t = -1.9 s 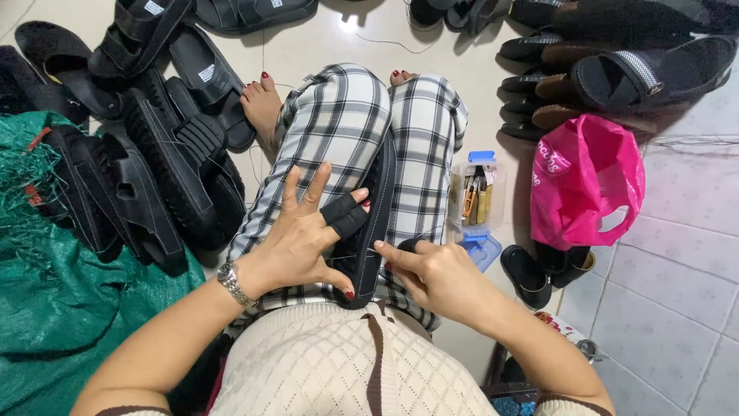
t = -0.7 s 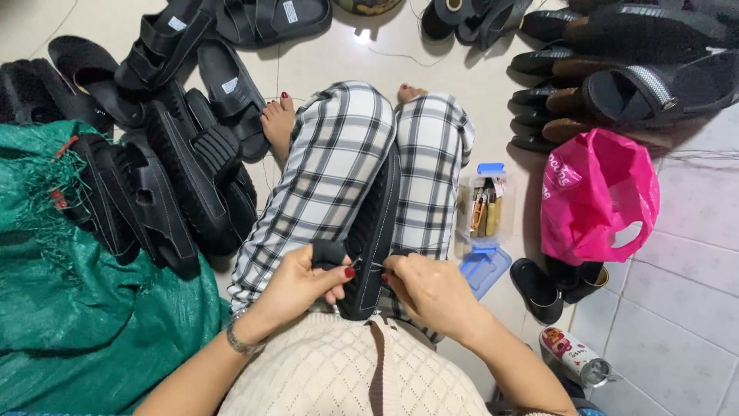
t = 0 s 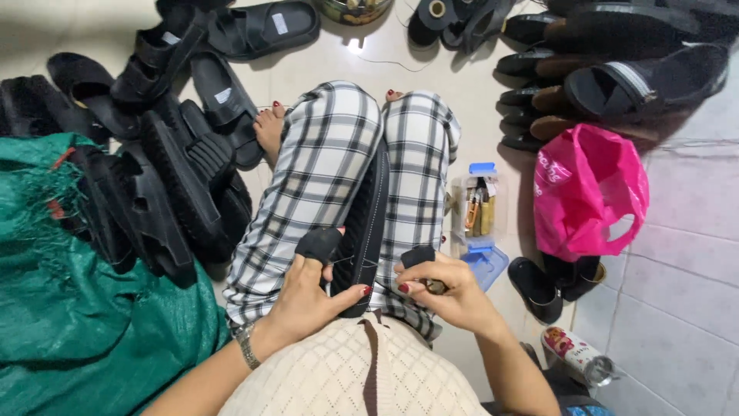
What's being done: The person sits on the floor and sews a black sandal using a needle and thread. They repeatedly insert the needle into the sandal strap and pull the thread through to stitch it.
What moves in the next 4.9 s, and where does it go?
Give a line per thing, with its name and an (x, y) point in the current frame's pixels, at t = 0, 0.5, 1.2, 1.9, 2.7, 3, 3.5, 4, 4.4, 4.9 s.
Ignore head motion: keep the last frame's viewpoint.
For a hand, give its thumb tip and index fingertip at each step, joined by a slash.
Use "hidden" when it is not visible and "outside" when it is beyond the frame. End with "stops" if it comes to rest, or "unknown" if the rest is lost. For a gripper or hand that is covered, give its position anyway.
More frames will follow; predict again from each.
wooden-handled sewing awl needle: (423, 285) (425, 275) (422, 267) (404, 284) (427, 259) (423, 257) (431, 235) (424, 237) (406, 254) (401, 250)
thin sewing thread: (376, 275) (369, 262) (376, 265) (380, 261) (381, 257) (384, 260) (383, 254) (376, 256) (364, 251) hidden
left hand: (360, 291)/(338, 233) (334, 274)/(345, 248) (363, 291)/(342, 231) (361, 292)/(355, 247) (349, 273)/(320, 281) (331, 305)/(362, 268) (331, 309)/(302, 329) (313, 315)/(294, 347) (249, 229)/(215, 178) (348, 293)/(360, 199)
right hand: (407, 291)/(401, 281) (394, 300)/(398, 258) (403, 279)/(406, 282) (417, 285)/(415, 271) (404, 264)/(410, 216) (404, 264)/(403, 270) (409, 224)/(413, 232) (402, 228)/(407, 237) (418, 273)/(395, 241) (408, 267)/(382, 238)

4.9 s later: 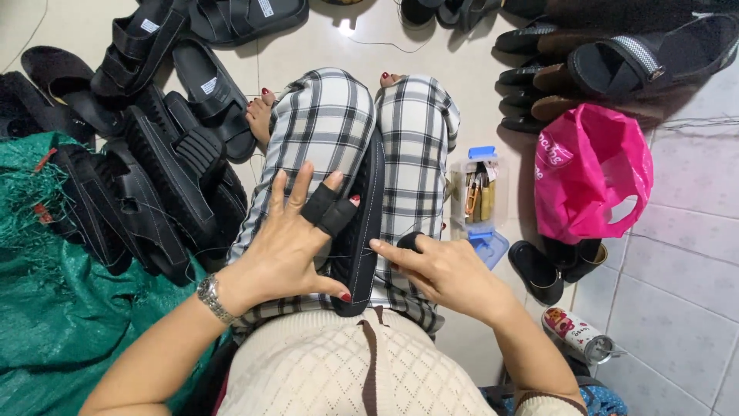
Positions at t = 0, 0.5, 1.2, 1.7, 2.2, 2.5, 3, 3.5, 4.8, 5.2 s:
black sandal with white stitching: (361, 225) (364, 228) (363, 227) (360, 225) (360, 230) (364, 229) (363, 231) (361, 209) (364, 227) (364, 227)
wooden-handled sewing awl needle: (395, 253) (392, 256) (387, 253) (376, 251) (374, 257) (373, 256) (455, 280) (417, 273) (668, 276) (420, 279)
thin sewing thread: hidden hidden hidden hidden (344, 253) (348, 253) (382, 267) (374, 267) (392, 261) (377, 264)
left hand: (342, 296)/(351, 200) (352, 298)/(360, 206) (353, 300)/(360, 205) (351, 296)/(357, 205) (324, 286)/(338, 273) (339, 266)/(340, 248) (357, 292)/(324, 280) (376, 295)/(341, 268) (224, 236)/(222, 219) (330, 283)/(311, 289)
right hand: (403, 270)/(375, 241) (401, 272)/(379, 246) (395, 269)/(375, 248) (384, 267)/(371, 248) (383, 265)/(388, 261) (383, 265)/(384, 256) (466, 310)/(432, 264) (377, 297)/(382, 291) (655, 239)/(662, 241) (404, 282)/(399, 263)

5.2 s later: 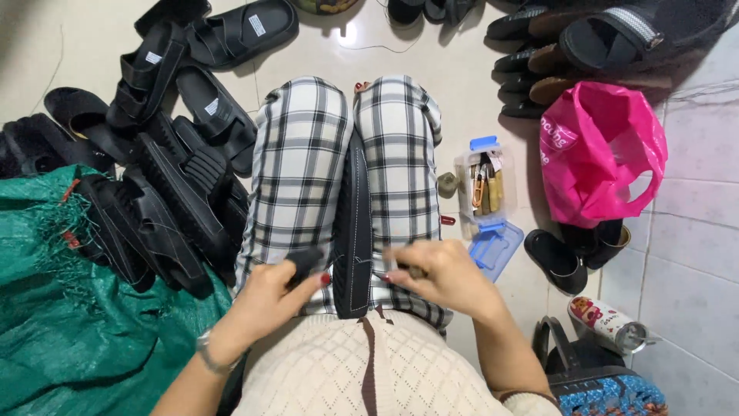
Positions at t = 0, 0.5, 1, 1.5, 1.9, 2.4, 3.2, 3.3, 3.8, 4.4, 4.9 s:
wooden-handled sewing awl needle: (406, 272) (412, 241) (401, 231) (390, 249) (390, 245) (380, 248) (366, 246) (370, 246) (359, 248) (423, 276) (387, 283)
thin sewing thread: (364, 260) (365, 254) (362, 253) hidden hidden hidden hidden (343, 243) (338, 243) (369, 250) (365, 258)
left hand: (319, 281)/(302, 288) (338, 281)/(304, 297) (326, 303)/(298, 322) (287, 251)/(256, 186) (341, 291)/(341, 195) (347, 292)/(344, 201) (347, 293)/(338, 198) (328, 256)/(316, 248) (331, 256)/(331, 240) (372, 283)/(334, 264) (367, 283)/(332, 266)
right hand: (391, 275)/(385, 256) (387, 238)/(388, 249) (376, 228)/(381, 234) (393, 265)/(364, 240) (395, 261)/(366, 237) (392, 266)/(364, 238) (377, 256)/(370, 241) (374, 253)/(383, 247) (371, 256)/(367, 243) (406, 280)/(395, 251) (398, 285)/(391, 281)

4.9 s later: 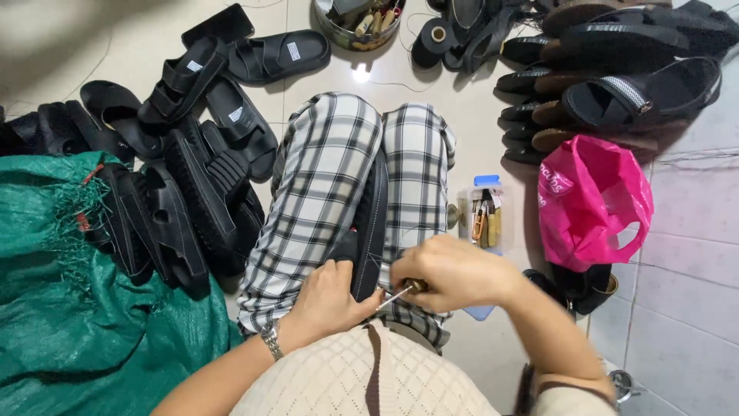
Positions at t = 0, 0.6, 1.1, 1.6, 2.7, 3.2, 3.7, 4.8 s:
black sandal with white stitching: (369, 228) (370, 229) (370, 229) (370, 229) (366, 230) (369, 221) (348, 241) (375, 238)
wooden-handled sewing awl needle: (404, 290) (385, 285) (584, 251) (425, 244) (382, 197) (379, 191) (485, 211) (416, 249)
thin sewing thread: (382, 266) (375, 255) (378, 246) (378, 254) (218, 253) hidden hidden hidden
left hand: (379, 293)/(345, 274) (323, 259)/(326, 231) (221, 213)/(209, 189) (338, 269)/(362, 250) (164, 295)/(154, 304) unknown
right hand: (415, 292)/(408, 288) (402, 270)/(405, 271) (564, 236)/(565, 208) (403, 252)/(397, 262) (349, 195)/(391, 144) (362, 191)/(377, 134) (475, 229)/(476, 200) (422, 267)/(394, 239)

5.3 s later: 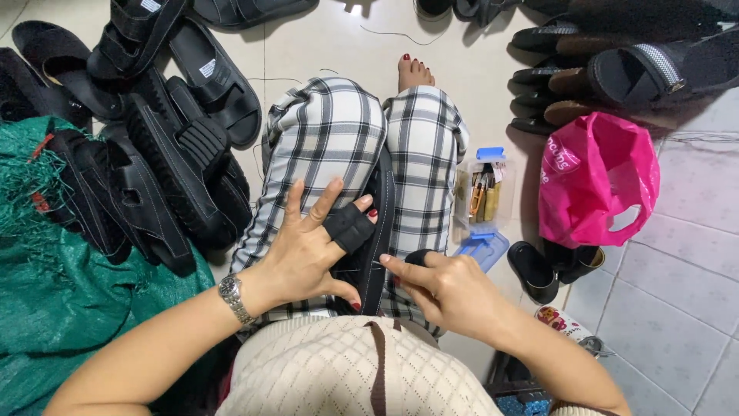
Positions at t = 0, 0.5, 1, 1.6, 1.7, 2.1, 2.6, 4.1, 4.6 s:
black sandal with white stitching: (369, 237) (368, 236) (373, 239) (373, 242) (373, 239) (384, 234) (372, 235) (379, 241) (379, 241)
wooden-handled sewing awl needle: (398, 269) (389, 265) (389, 265) (451, 297) (462, 307) (466, 274) (448, 301) (443, 234) (448, 242)
thin sewing thread: hidden hidden (360, 262) (394, 274) (392, 271) (408, 261) (394, 268) (388, 252) (386, 252)
left hand: (355, 306)/(374, 217) (359, 302)/(369, 213) (338, 301)/(347, 285) (357, 293)/(362, 276) (366, 300)/(348, 256) (404, 295)/(366, 281) (379, 302)/(340, 265) (360, 279)/(324, 295) (324, 285)/(290, 303)
right hand: (410, 286)/(386, 260) (391, 274)/(382, 255) (395, 273)/(400, 266) (468, 318)/(438, 280) (460, 328)/(444, 285) (430, 305)/(437, 263) (432, 319)/(426, 313) (421, 223)/(413, 229) (428, 231)/(429, 226)

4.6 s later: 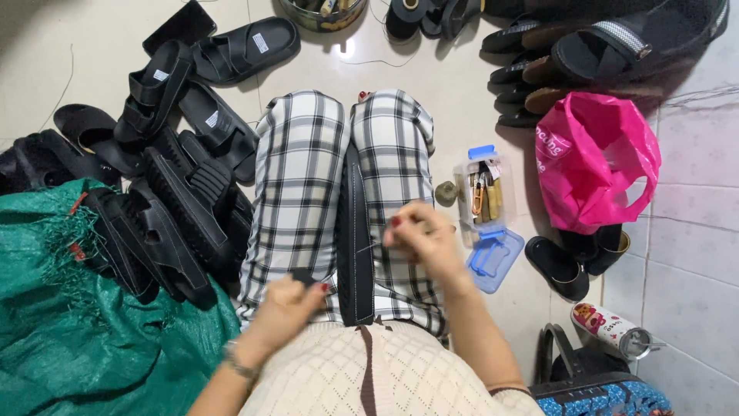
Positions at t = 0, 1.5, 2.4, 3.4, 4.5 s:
wooden-handled sewing awl needle: (420, 228) (379, 255) (364, 250) (413, 261) (414, 251)
thin sewing thread: (368, 247) hidden (339, 250) (366, 256) (363, 258)
left hand: (318, 288)/(287, 307) (350, 298)/(347, 207) (314, 289)/(320, 276) (357, 285)/(332, 228) (331, 259)/(319, 229)
right hand: (401, 220)/(400, 215) (395, 272)/(365, 242) (377, 262)/(381, 256) (391, 275)/(391, 269) (389, 271)/(391, 269)

